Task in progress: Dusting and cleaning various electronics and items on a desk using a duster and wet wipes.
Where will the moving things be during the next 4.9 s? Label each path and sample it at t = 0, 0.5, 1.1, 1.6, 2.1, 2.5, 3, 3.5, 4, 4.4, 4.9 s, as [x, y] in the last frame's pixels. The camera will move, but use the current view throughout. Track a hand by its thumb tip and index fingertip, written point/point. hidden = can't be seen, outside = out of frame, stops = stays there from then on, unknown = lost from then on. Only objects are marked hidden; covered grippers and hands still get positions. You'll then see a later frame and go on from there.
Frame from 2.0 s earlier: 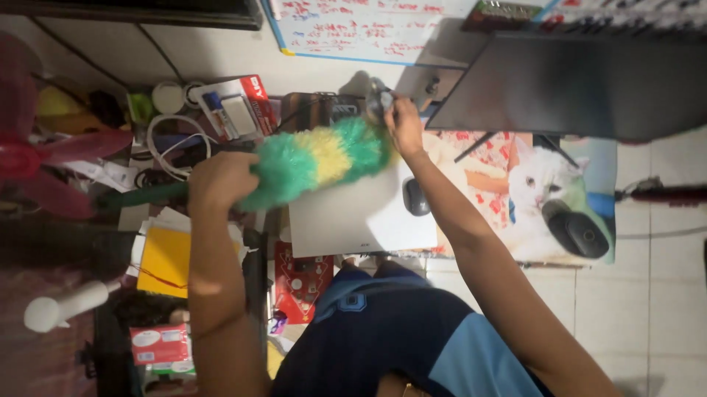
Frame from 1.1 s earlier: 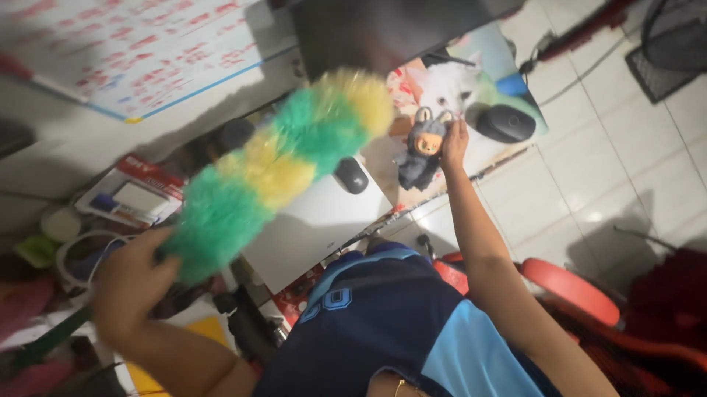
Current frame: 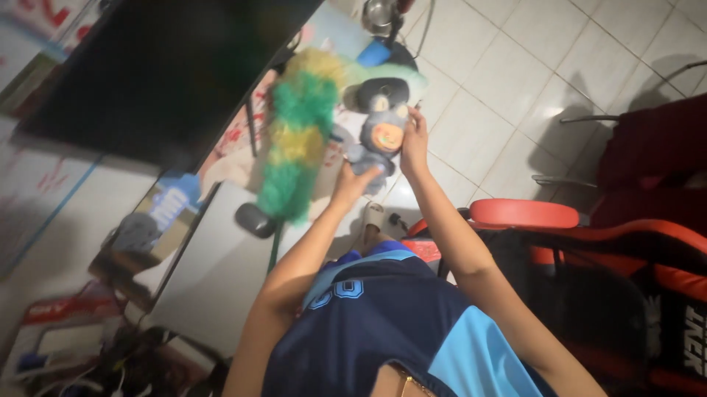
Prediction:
grey plush toy: [378, 141] [387, 138] [406, 141] [370, 133] [388, 147] [361, 129] [358, 129] [377, 134] stops
small yellow spray bottle: hidden hidden hidden hidden hidden hidden hidden [194, 143] [190, 168] [201, 206] [324, 156]
left hand: [379, 169]/[373, 156] [392, 159]/[378, 139] [379, 109]/[367, 79] [372, 122]/[375, 114] [392, 155]/[379, 124] [359, 170]/[357, 146] [289, 197]/[290, 182] [176, 161]/[150, 154] [170, 174]/[148, 179] [153, 230]/[134, 219] [292, 164]/[288, 151]
right hand: [413, 117]/[411, 107] [433, 133]/[435, 120] [426, 124]/[394, 130] [393, 139]/[394, 120] [382, 137]/[402, 110] [366, 137]/[367, 124] [352, 139]/[353, 115] [220, 192]/[210, 183] [207, 200]/[200, 189] [188, 246]/[178, 223] [298, 194]/[303, 166]

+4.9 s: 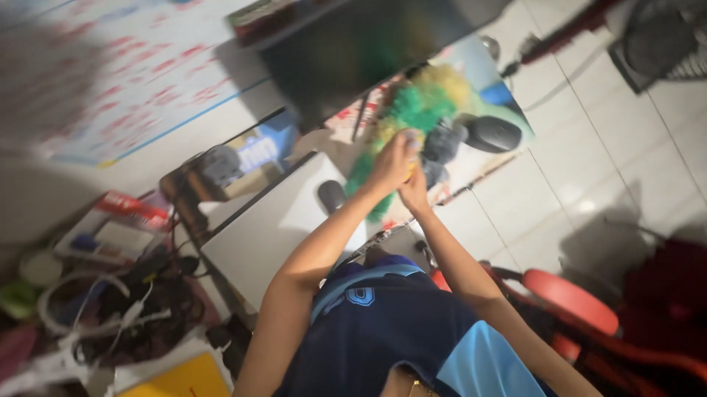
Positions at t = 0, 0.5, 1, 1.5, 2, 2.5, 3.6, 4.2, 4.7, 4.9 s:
green and yellow duster: [395, 135] [395, 135] [395, 135] [426, 141] [324, 215] [109, 311] [226, 196] [239, 194] [144, 264] [204, 203]
small yellow spray bottle: [410, 154] [499, 166] [492, 157] [481, 173] stops
grey metal phone stand: [221, 164] [221, 164] [221, 164] [221, 164] [221, 164] hidden [264, 202] [254, 207] [250, 205] [242, 214]
left hand: [415, 143]/[414, 131] [458, 180]/[470, 157] [425, 180]/[432, 167] [396, 194]/[388, 178] [307, 244]/[310, 226] [131, 353]/[130, 334] [230, 195]/[231, 188] [242, 197]/[246, 194] [151, 288]/[156, 277] [200, 214]/[205, 208]
right hand: [390, 174]/[402, 153] [480, 161]/[498, 158] [476, 161]/[490, 149] [409, 170]/[410, 161] [345, 172]/[343, 170] [255, 189]/[250, 191] [283, 179]/[279, 172] [282, 182]/[275, 173] [277, 177]/[271, 169] [276, 183]/[267, 174]

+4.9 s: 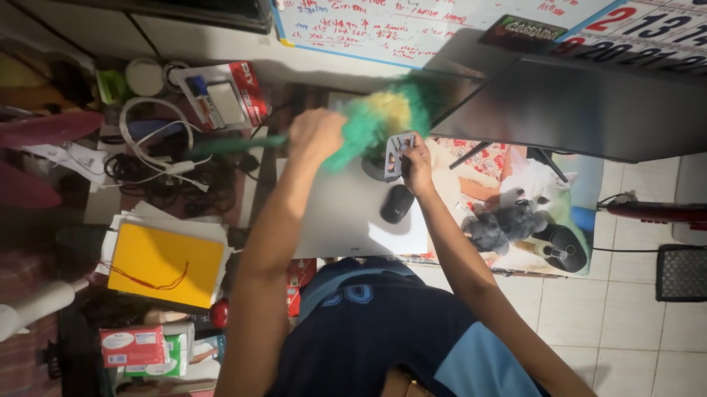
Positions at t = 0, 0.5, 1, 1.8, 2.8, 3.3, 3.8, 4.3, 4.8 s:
green and yellow duster: [362, 127] [336, 142] [339, 150] [286, 148] [291, 195] [357, 231] [451, 178] [426, 236] [460, 184]
grey plush toy: [504, 224] [504, 224] [504, 224] [504, 224] [504, 224] [504, 224] [470, 229] [496, 207] [507, 201]
grey metal phone stand: [395, 157] [395, 154] [400, 132] [396, 132] [397, 135] [392, 109] stops
left hand: [333, 131]/[337, 129] [302, 148]/[306, 142] [305, 165]/[306, 166] [249, 178]/[250, 167] [236, 239]/[243, 216] [275, 274]/[294, 244] [426, 191]/[429, 190] [401, 250]/[404, 241] [435, 210]/[439, 208]
right hand: [403, 149]/[402, 137] [400, 147]/[401, 132] [403, 127]/[407, 123] [402, 129]/[406, 117] [400, 134]/[417, 118] [464, 177]/[461, 174] [488, 213]/[491, 208] [477, 214]/[487, 195] [500, 196]/[545, 190]

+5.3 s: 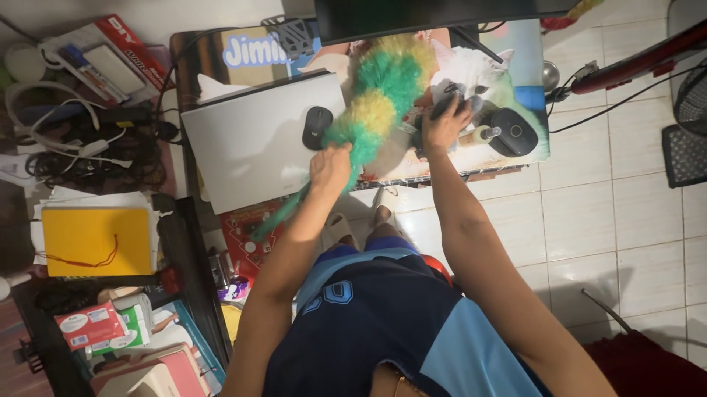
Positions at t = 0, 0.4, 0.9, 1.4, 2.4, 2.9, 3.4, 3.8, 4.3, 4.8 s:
green and yellow duster: [370, 116] [372, 135] [377, 124] [368, 150] [388, 126] [350, 138] [350, 138] [350, 138] [350, 138] [327, 126]
grey plush toy: [442, 116] [443, 110] [469, 80] [459, 83] [333, 116] [225, 99] [194, 40] [204, 38] [173, 17] [173, 17]
left hand: [340, 156]/[348, 149] [342, 171]/[347, 168] [349, 159]/[354, 158] [341, 177]/[345, 173] [316, 167]/[314, 156] [254, 124]/[232, 107] [224, 53]/[178, 37] [225, 58]/[187, 40] [254, 115]/[249, 117] [267, 179]/[264, 177]
right hand: [426, 110]/[458, 91] [432, 109]/[473, 86] [452, 82]/[509, 53] [443, 87]/[490, 59] [342, 94]/[330, 88] [248, 95]/[232, 76] [238, 72]/[241, 54] [238, 82]/[241, 68] [292, 101]/[277, 83] [285, 92]/[272, 75]

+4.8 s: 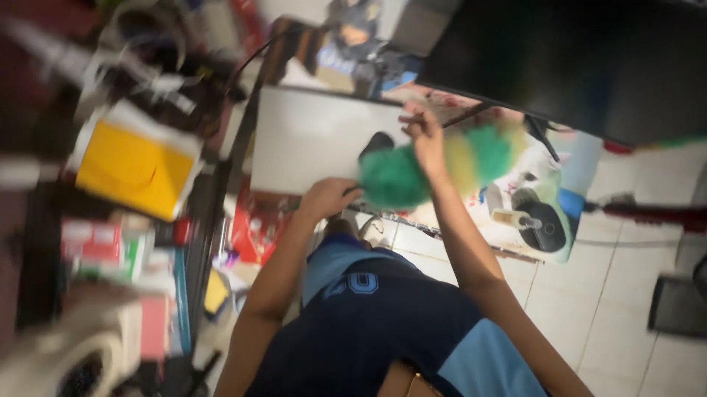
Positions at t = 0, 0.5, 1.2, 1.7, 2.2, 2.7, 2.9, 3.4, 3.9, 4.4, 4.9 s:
green and yellow duster: [425, 168] [348, 145] [284, 110] [257, 59] [173, 102] [135, 136] [126, 137] [100, 156] stops
marker and eraser pack: [230, 20] [230, 20] [230, 20] [230, 20] [230, 20] [230, 20] [230, 20] [200, 8] [188, 12] [228, 45] [335, 133]
left hand: [360, 194]/[354, 190] [267, 240]/[262, 232] [270, 194]/[275, 197] [293, 160]/[293, 151] [235, 175]/[228, 172] [194, 207]/[162, 200] [180, 199]/[141, 192] [178, 46]/[141, 9] [177, 15]/outside [218, 26]/[209, 5] [318, 118]/[311, 99]
right hand: [411, 125]/[409, 107] [291, 187]/[276, 183] [268, 147]/[266, 131] [259, 127]/[246, 99] [222, 129]/[220, 112] [195, 156]/[190, 147] [201, 124]/[195, 119] [224, 12]/outside [224, 8]/outside [265, 17]/[262, 6] [359, 125]/[360, 127]

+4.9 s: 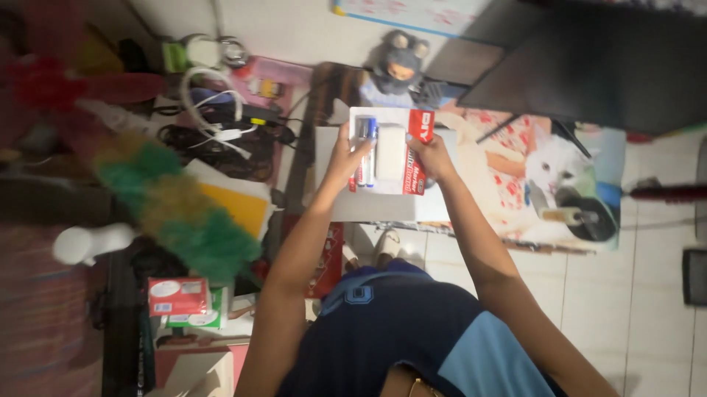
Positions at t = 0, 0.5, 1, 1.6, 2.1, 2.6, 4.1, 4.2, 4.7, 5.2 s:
marker and eraser pack: [390, 151] [439, 170] [445, 180] [477, 198] stops
pink plastic case: [276, 79] [276, 79] [276, 79] [276, 79] [276, 79] [264, 87] [429, 179] [427, 189] [438, 197] [410, 180]
left hand: [369, 139]/[359, 121] [417, 160]/[409, 137] [427, 170]/[420, 148] [428, 195]/[424, 164] [281, 141]/[264, 126] [258, 123]/[237, 106] [447, 173]/[443, 159] [441, 175]/[441, 169] [434, 182]/[448, 180] [401, 172]/[412, 162]
right hand: [408, 139]/[409, 141] [473, 142]/[461, 150] [472, 158]/[469, 164] [479, 141]/[496, 126] [291, 111]/[283, 92] [275, 90]/[267, 64] [470, 194]/[469, 180] [481, 193]/[469, 194] [493, 175]/[502, 157] [434, 176]/[438, 158]

